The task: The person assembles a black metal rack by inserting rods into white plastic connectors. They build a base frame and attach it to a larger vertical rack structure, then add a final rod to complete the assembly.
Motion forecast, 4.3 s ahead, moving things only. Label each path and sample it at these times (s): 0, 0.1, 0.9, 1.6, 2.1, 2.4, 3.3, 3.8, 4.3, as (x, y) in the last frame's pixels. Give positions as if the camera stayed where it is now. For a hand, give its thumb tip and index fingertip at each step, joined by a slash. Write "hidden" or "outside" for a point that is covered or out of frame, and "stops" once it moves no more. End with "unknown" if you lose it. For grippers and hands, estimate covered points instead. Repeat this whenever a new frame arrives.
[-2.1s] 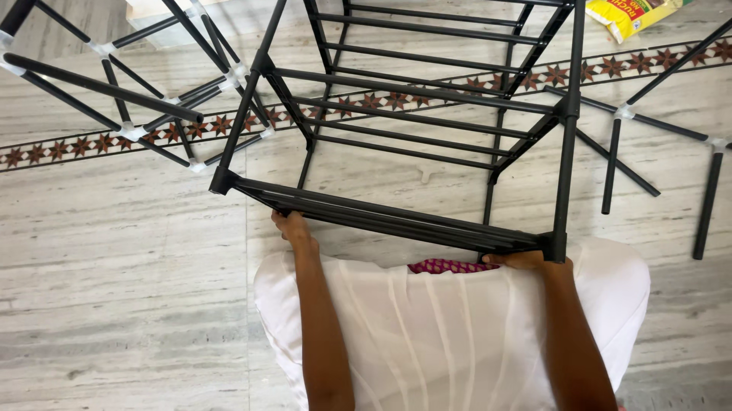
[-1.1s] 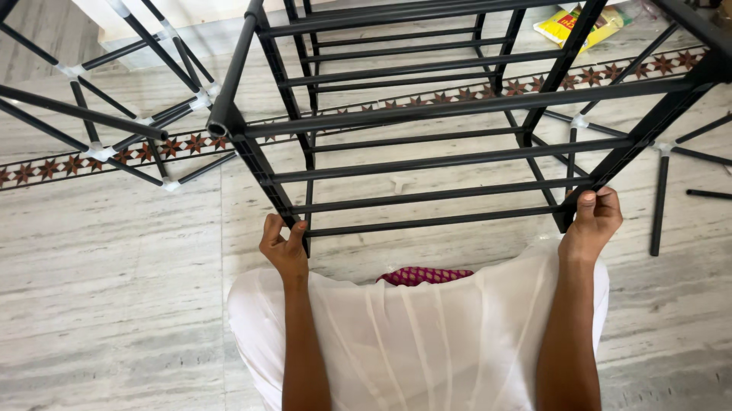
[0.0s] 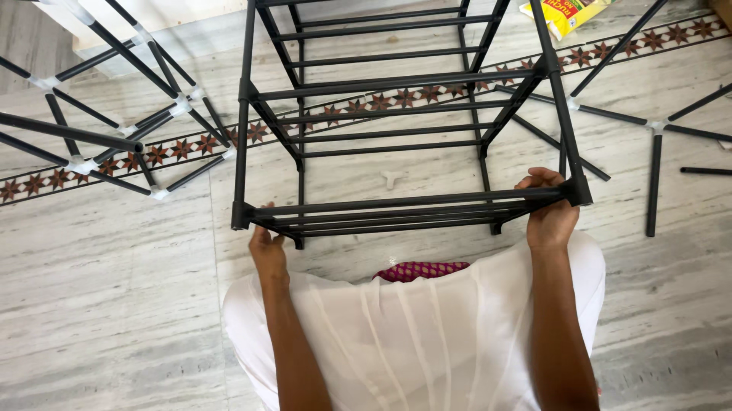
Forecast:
black metal shelf rack: (395, 86) (390, 82) (392, 92) (407, 85) (404, 98) (412, 82) (381, 57) (384, 58) (387, 49)
left hand: (274, 229)/(267, 208) (236, 226)/(237, 206) (270, 77)/(266, 81) (267, 83)/(269, 85) (237, 199)/(234, 195) (247, 205)/(250, 204) (260, 177)/(262, 162) (261, 172)/(262, 159) (261, 142)/(267, 135)
right hand: (578, 174)/(532, 170) (596, 176)/(537, 166) (529, 24)/(542, 10) (567, 52)/(575, 48) (624, 144)/(631, 140) (641, 170)/(669, 163) (544, 122)/(543, 105) (542, 124)/(542, 111) (540, 93)/(539, 83)

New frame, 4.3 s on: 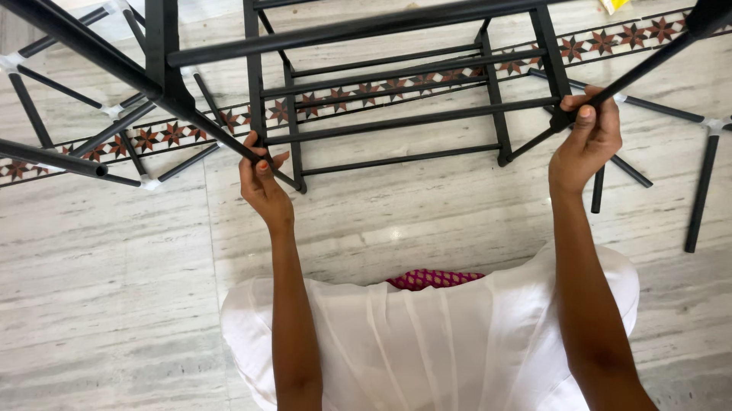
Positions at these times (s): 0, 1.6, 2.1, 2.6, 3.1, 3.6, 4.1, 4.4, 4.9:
black metal shelf rack: (400, 51) (349, 30) (328, 59) (317, 52) (370, 37) (372, 20) outside stops
small black rod frame with two white connectors: (663, 111) (663, 111) (663, 111) (663, 111) (663, 111) (663, 111) (663, 111) (730, 65) outside
small white plastic connector: hidden hidden hidden hidden (315, 77) (393, 95) (445, 116) (484, 131) (567, 164)
left hand: (259, 161)/(266, 150) (252, 29)/(259, 21) (266, 46)/(269, 66) (268, 31)/(276, 46) (270, 39)/(272, 22) (257, 26)/(262, 9) (347, 185)/(356, 178) (378, 204)/(389, 199) (377, 198)/(379, 187)
right hand: (587, 103)/(586, 89) (450, 45)/(462, 17) unknown

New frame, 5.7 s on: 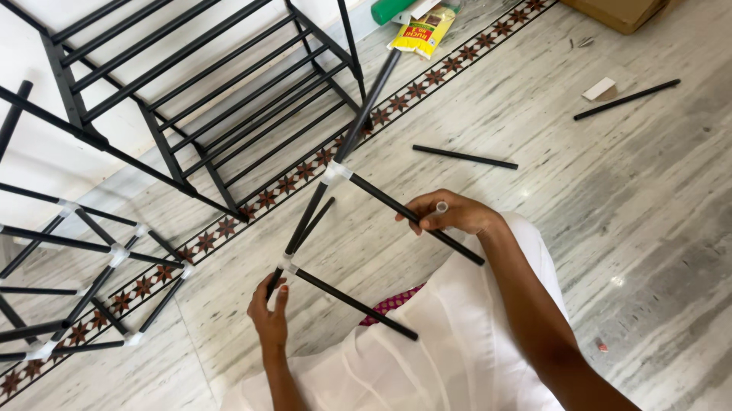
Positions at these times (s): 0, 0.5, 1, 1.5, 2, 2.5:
small black rod frame with two white connectors: (310, 217) (312, 210) (305, 189) (310, 186) (298, 200) (292, 203)
small white plastic connector: (440, 208) (427, 180) (422, 197) (419, 193) hidden hidden
left hand: (281, 287)/(274, 278) (295, 273)/(294, 272) (306, 267)/(307, 279) (304, 257)/(310, 261) (310, 265)/(323, 269) (314, 263)/(329, 267)
right hand: (420, 231)/(403, 221) (406, 184)/(411, 174) (408, 192)/(404, 188) (408, 197)/(408, 188) (536, 136)/(534, 123) (592, 137)/(603, 115)

